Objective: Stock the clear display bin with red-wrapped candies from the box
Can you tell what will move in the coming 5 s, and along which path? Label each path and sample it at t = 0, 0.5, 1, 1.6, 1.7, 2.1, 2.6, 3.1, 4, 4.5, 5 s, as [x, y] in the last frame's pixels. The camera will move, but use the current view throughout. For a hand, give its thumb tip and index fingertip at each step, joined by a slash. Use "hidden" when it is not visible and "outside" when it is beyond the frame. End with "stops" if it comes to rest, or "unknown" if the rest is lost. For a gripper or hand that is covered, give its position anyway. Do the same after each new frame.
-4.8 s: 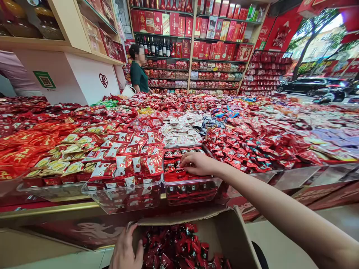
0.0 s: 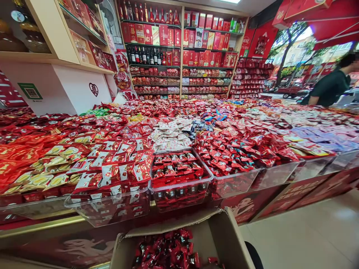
red-wrapped candy: hidden [182, 258] [182, 244] [186, 229] [187, 230] [182, 229] [180, 227] [186, 228] [203, 226] [213, 191] [190, 160]
red-wrapped candy: hidden hidden [165, 251] [160, 233] [161, 234] [160, 236] [157, 231] [157, 237] [177, 221] hidden hidden

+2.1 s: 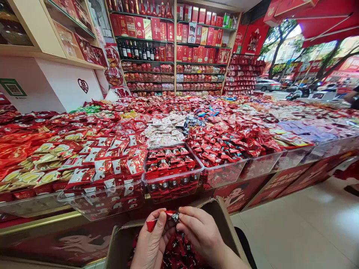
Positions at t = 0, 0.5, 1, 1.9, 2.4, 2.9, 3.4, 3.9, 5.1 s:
red-wrapped candy: [173, 217] [172, 215] [178, 216] [192, 211] [201, 181] [182, 154] [178, 158] [178, 159] hidden
red-wrapped candy: [153, 224] [150, 220] [150, 224] [168, 209] hidden hidden hidden hidden hidden
left hand: [166, 213]/[165, 209] [166, 212]/[162, 207] [166, 211]/[164, 207] [183, 199]/[183, 199] [173, 163]/[174, 160] [172, 163]/[169, 162] [170, 166]/[169, 165] [171, 165]/[168, 165] [174, 164]/[184, 159]
right hand: [183, 227]/[178, 219] [179, 229]/[180, 213] [183, 219]/[187, 215] [199, 219]/[195, 216] [210, 188]/[206, 185] [188, 155]/[186, 159] [185, 158]/[183, 161] [183, 160]/[182, 161] [186, 151]/[183, 152]

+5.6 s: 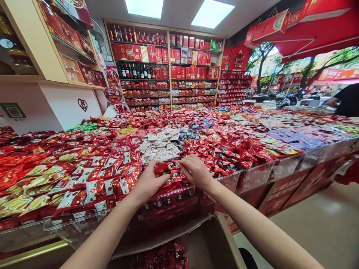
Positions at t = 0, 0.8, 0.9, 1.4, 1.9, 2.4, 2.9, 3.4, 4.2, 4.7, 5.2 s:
red-wrapped candy: [162, 169] [179, 212] [180, 211] [183, 220] [182, 209] [195, 175] [183, 166] hidden hidden hidden hidden
left hand: [170, 175]/[167, 167] [179, 220]/[174, 206] [179, 219]/[173, 205] [178, 229]/[177, 212] [180, 216]/[173, 202] [178, 189]/[181, 185] [190, 181]/[187, 185] [190, 181]/[188, 184] [183, 257]/[197, 254] unknown
right hand: [180, 168]/[176, 167] [184, 205]/[178, 218] [186, 202]/[181, 218] [186, 214]/[184, 218] [186, 214]/[189, 201] [197, 183]/[199, 179] [184, 166]/[184, 166] [186, 171]/[185, 173] outside unknown

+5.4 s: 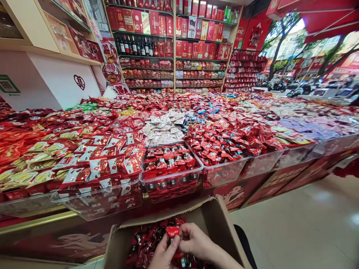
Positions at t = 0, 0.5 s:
red-wrapped candy: [173, 234] [167, 230]
left hand: [181, 233]/[180, 228] [183, 227]/[175, 223]
right hand: [177, 246]/[180, 246] [179, 213]/[182, 219]

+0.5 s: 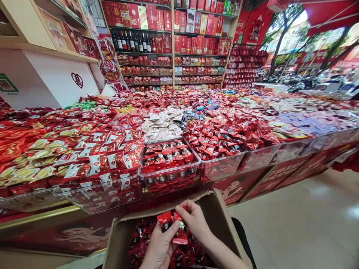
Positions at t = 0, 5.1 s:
right hand: [177, 206]/[180, 212] [172, 147]/[173, 150]

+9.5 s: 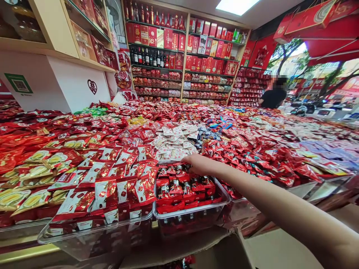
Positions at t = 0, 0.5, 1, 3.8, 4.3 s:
right hand: [191, 171]/[180, 163] [191, 169]/[183, 161] outside unknown

